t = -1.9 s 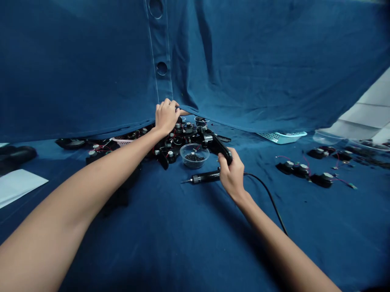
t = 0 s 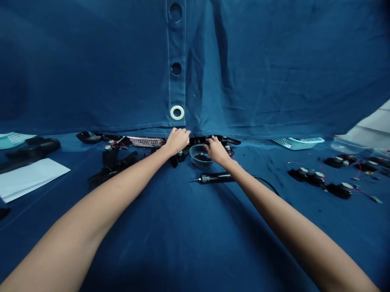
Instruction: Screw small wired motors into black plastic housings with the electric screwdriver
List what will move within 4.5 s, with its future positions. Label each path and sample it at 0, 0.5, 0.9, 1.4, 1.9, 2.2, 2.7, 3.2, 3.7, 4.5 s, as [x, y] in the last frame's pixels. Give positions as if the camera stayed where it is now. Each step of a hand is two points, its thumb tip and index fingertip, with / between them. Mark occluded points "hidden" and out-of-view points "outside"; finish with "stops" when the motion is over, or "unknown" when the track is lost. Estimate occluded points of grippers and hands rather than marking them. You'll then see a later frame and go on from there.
small wired motor on black mount: [300, 173] [300, 173] [300, 173] [297, 174] [294, 174] [296, 153] [200, 229] [190, 232] [190, 232] [190, 224]
oblong black plastic housing: hidden [113, 196] [113, 196] [113, 196] [107, 208] [101, 212] [108, 218] [116, 224] [149, 218] [143, 217]
left hand: [189, 138]/[190, 134] [136, 169]/[135, 163] [127, 187]/[129, 182] [126, 188]/[128, 183] [120, 209]/[126, 191] [111, 220]/[120, 193] unknown
right hand: [205, 145]/[206, 140] [227, 171]/[226, 178] [237, 174]/[236, 180] unknown

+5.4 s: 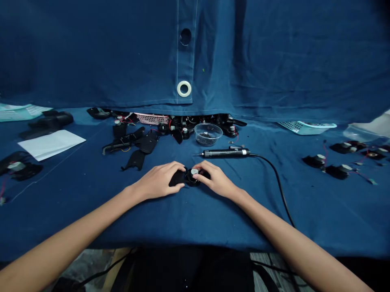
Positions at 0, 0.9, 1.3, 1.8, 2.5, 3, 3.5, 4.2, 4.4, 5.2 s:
right hand: [195, 176]/[193, 172] [213, 184]/[212, 170] [228, 177]/[213, 167] [205, 174]/[201, 154] [195, 174]/[194, 170] [195, 174]/[194, 170] [195, 174]/[194, 170] [192, 185]/[190, 167] [191, 186]/[190, 166] [196, 175]/[191, 169]

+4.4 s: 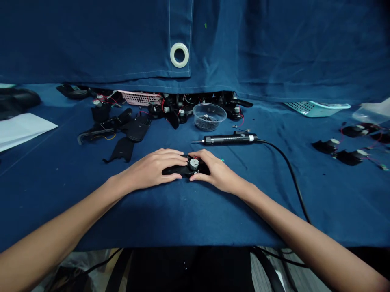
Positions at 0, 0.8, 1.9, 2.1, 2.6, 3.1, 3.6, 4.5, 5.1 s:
left hand: [180, 177]/[189, 165] [178, 176]/[185, 168] [181, 178]/[187, 170] [181, 179]/[188, 170] [180, 180]/[187, 170] [169, 175]/[188, 170] [168, 176]/[187, 170] [180, 183]/[188, 171] [186, 178]/[188, 172]
right hand: [190, 181]/[188, 157] [195, 168]/[190, 161] [194, 167]/[190, 161] [194, 167]/[190, 161] [190, 178]/[186, 156] [190, 178]/[186, 157] [191, 168]/[191, 163] [192, 170]/[188, 157] [190, 175]/[187, 157]

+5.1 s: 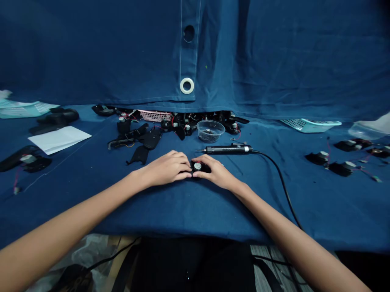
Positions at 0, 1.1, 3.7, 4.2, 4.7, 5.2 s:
small wired motor on black mount: [197, 167] [189, 173] [185, 171] [186, 171] [193, 166] [193, 167]
oblong black plastic housing: [191, 170] [202, 177] [199, 171] [200, 172] [207, 167] [206, 168]
black corded electric screwdriver: [228, 150] [228, 150] hidden [245, 147] [254, 146] [252, 147]
left hand: [190, 177]/[193, 173] [191, 180]/[191, 165] [190, 183]/[192, 166] [192, 182]/[193, 165] [201, 175]/[202, 160] [209, 127]/[210, 129]
right hand: [194, 175]/[192, 161] [222, 148]/[226, 155] unknown

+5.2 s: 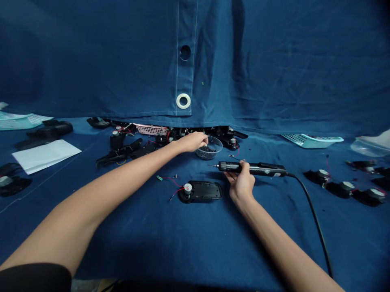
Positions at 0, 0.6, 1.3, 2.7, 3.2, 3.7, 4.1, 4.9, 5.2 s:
black corded electric screwdriver: [252, 169] [248, 169] [250, 169] [249, 169] [250, 168] [247, 169] [243, 171] stops
left hand: [205, 145]/[207, 145] [207, 159]/[208, 154] [207, 145]/[210, 147] [203, 154]/[203, 152] [207, 146]/[209, 147] [197, 163]/[203, 163] [198, 169]/[202, 169] stops
right hand: [241, 161]/[239, 165] [238, 162]/[236, 166] [240, 161]/[238, 165] [238, 160]/[236, 164] [239, 160]/[236, 164] [240, 161]/[238, 165] [236, 163]/[234, 167] [232, 164]/[230, 167] [233, 163]/[230, 167]

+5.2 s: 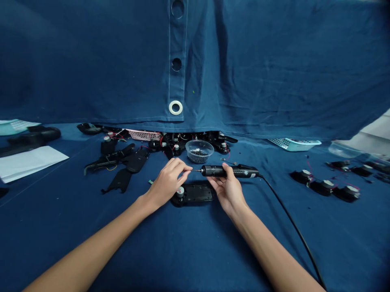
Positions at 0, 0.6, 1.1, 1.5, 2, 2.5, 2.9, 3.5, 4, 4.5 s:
black corded electric screwdriver: [230, 171] [230, 171] [226, 171] [227, 172] [227, 172] [243, 168] [245, 160] [228, 149] [225, 143] [222, 142]
tiny screw: [193, 170] [193, 170] [193, 169] [192, 169] [192, 171] [206, 165] [204, 175] [193, 185] hidden hidden
left hand: [189, 172]/[191, 172] [189, 172]/[193, 170] [190, 172]/[194, 169] [189, 171]/[189, 163] [189, 170]/[190, 171] [184, 209]/[187, 184] [188, 205]/[191, 185] [191, 206]/[192, 182] stops
right hand: [222, 164]/[220, 169] [223, 164]/[220, 167] [221, 164]/[218, 167] [222, 164]/[217, 167] [222, 165]/[218, 168] [235, 161]/[232, 164] [236, 154]/[236, 160] [216, 150]/[217, 158] [207, 154]/[211, 160] [203, 157]/[209, 162]

